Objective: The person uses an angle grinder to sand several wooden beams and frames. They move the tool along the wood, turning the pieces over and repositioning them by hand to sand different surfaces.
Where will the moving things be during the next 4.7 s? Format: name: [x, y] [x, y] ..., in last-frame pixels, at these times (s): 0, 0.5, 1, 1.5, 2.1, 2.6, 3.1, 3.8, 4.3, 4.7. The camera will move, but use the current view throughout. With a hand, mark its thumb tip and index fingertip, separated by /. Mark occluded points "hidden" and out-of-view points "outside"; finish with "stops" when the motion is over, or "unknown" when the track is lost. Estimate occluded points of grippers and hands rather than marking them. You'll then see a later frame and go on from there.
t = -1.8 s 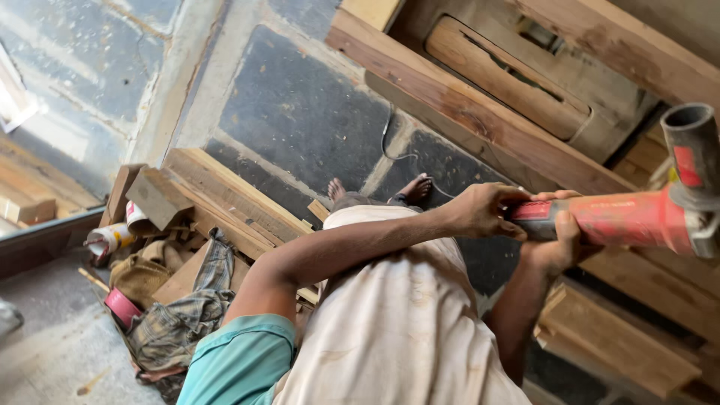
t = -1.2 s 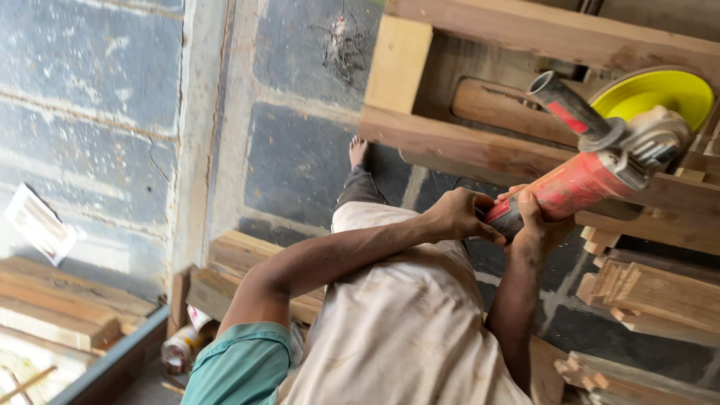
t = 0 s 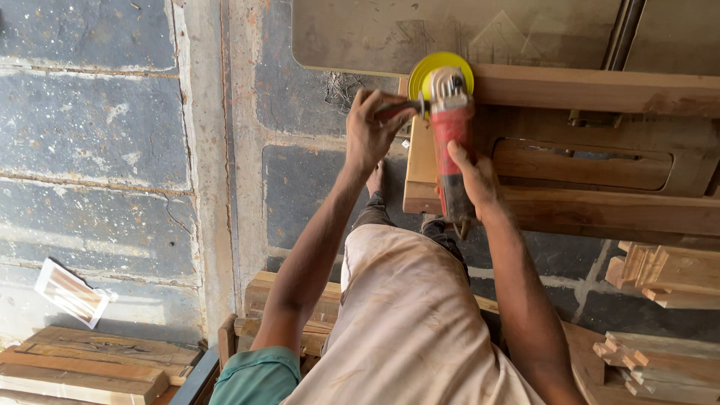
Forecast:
red angle grinder with yellow disc: [451, 133] [440, 142] [444, 163] [452, 208] [471, 211] [497, 111] [463, 183] [471, 225] [466, 126] [473, 125]
left hand: [412, 112]/[402, 99] [404, 128]/[395, 118] [408, 160]/[396, 150] [416, 210]/[401, 201] [435, 210]/[422, 201] [458, 94]/[440, 85] [425, 180]/[412, 172] [436, 230]/[420, 223] [426, 116]/[409, 112] [436, 113]/[419, 105]
right hand: [455, 145]/[444, 162] [445, 157]/[438, 169] [452, 183]/[445, 196] [461, 223]/[456, 233] [489, 219]/[477, 232] [514, 118]/[493, 148] [482, 189]/[467, 210] [491, 231]/[478, 245] [484, 129]/[468, 160] [489, 134]/[472, 163]

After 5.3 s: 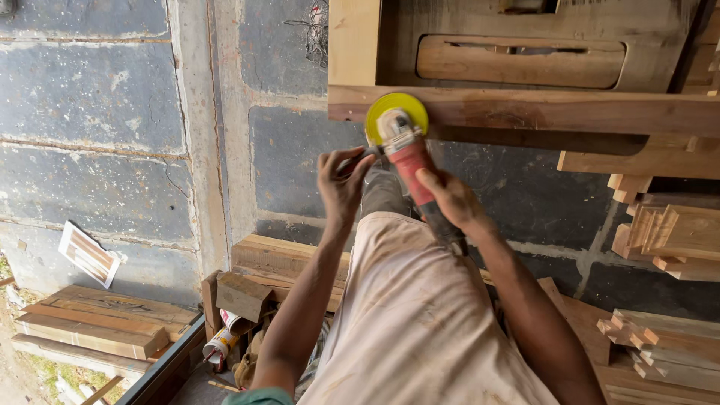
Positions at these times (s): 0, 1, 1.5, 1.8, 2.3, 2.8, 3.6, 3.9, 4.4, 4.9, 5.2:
red angle grinder with yellow disc: [411, 164] [529, 167] [406, 150] [357, 151] [393, 156] [499, 170] [559, 172] [449, 165] [378, 158] [473, 186] [530, 175]
left hand: [370, 159]/[361, 153] [505, 130]/[497, 113] [372, 123]/[362, 113] [314, 137]/[305, 126] [351, 150]/[343, 143] [458, 153]/[445, 143] [517, 157]/[501, 147] [404, 165]/[392, 159] [338, 167]/[329, 164] [428, 192]/[414, 188] [483, 186]/[467, 180]
right hand: [425, 175]/[420, 188] [532, 184]/[501, 189] [413, 163]/[396, 173] [365, 165]/[362, 177] [401, 178]/[399, 184] [508, 184]/[494, 193] [570, 185]/[552, 194] [459, 175]/[462, 182] [394, 169]/[402, 171] [490, 197]/[483, 197] [549, 184]/[546, 190]

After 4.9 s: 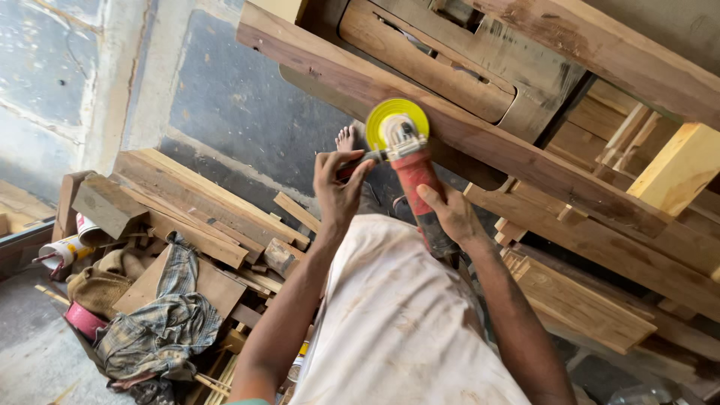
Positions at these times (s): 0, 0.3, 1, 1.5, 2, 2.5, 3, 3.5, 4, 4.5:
red angle grinder with yellow disc: [414, 173] [463, 186] [426, 138] [304, 81] [415, 133] [466, 170] [519, 187] [365, 113] [478, 173] [495, 188]
left hand: [372, 161]/[361, 152] [422, 178]/[411, 167] [382, 127]/[370, 119] [257, 84]/[244, 82] [371, 127]/[361, 119] [426, 161]/[413, 152] [482, 166]/[471, 149] [318, 112]/[307, 105] [437, 157]/[426, 144] [459, 171]/[448, 156]
right hand: [425, 188]/[417, 189] [474, 200]/[468, 207] [428, 145]/[425, 148] [308, 91]/[327, 102] [421, 143]/[419, 149] [478, 182]/[471, 183] [522, 200]/[504, 209] [378, 126]/[388, 127] [489, 188]/[481, 187] [504, 205]/[495, 206]

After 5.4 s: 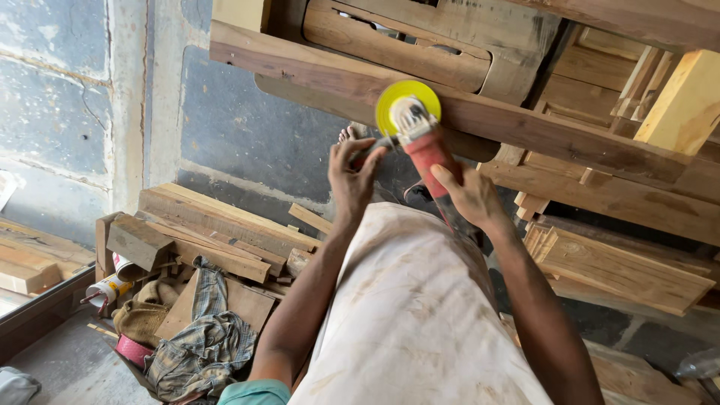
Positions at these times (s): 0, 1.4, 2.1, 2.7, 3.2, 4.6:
red angle grinder with yellow disc: [428, 155] [559, 198] [452, 152] [373, 138] [497, 198] [655, 203]
rectangular wooden frame: [450, 110] [450, 110] [450, 110] [450, 110] [450, 110] [446, 144]
left hand: [382, 152]/[370, 143] [545, 161]/[538, 143] [422, 119]/[411, 106] [328, 118]/[320, 113] [471, 171]/[464, 157] [506, 196]/[513, 145]
right hand: [438, 169]/[445, 170] [564, 216]/[525, 214] [455, 173]/[433, 178] [377, 161]/[376, 165] [494, 218]/[475, 222] [594, 244]/[561, 238]

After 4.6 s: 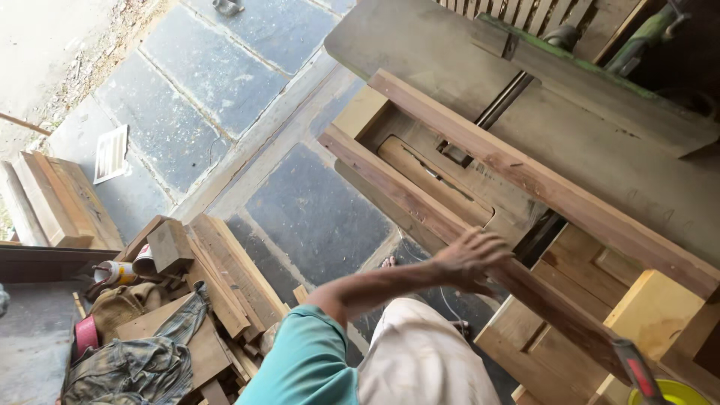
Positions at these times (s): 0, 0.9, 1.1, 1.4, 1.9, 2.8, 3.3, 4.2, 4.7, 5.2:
red angle grinder with yellow disc: [658, 388] outside [598, 387] [642, 359] [627, 374] [569, 331] [585, 362] [516, 316] [476, 279] [429, 229]
rectangular wooden frame: [467, 242] [483, 221] [495, 225] stops
left hand: [497, 298]/[517, 256] [496, 263]/[523, 231] [574, 330]/[586, 296] [637, 312]/[632, 291] [617, 332]/[609, 312] [561, 295]/[555, 277] [579, 323]/[570, 304] [507, 276]/[499, 259] [465, 244]/[459, 229] [406, 199]/[399, 190]
right hand: [580, 402]/[550, 385] outside [578, 403]/[563, 390] [630, 370]/[604, 361] [613, 391]/[584, 385] [558, 349]/[531, 345] [575, 382]/[544, 372] [509, 329]/[488, 329] [465, 293]/[449, 295] [422, 242]/[416, 250]

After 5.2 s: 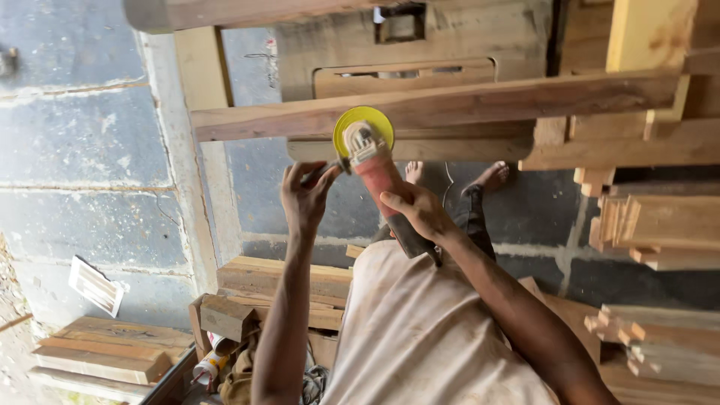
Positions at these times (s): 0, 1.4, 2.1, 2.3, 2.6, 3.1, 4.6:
red angle grinder with yellow disc: [379, 174] [446, 157] [571, 157] [600, 162] [609, 167] [626, 158] [671, 69]
left hand: [335, 169]/[321, 164] [401, 166]/[388, 157] [528, 156]/[514, 144] [557, 157]/[542, 146] [571, 163]/[556, 153] [576, 152]/[561, 136] [621, 39]/[610, 24]
right hand: [384, 195]/[385, 200] [460, 162]/[458, 173] [590, 166]/[564, 171] [616, 171]/[587, 179] [628, 177]/[602, 187] [632, 181]/[607, 179] [669, 91]/[623, 119]

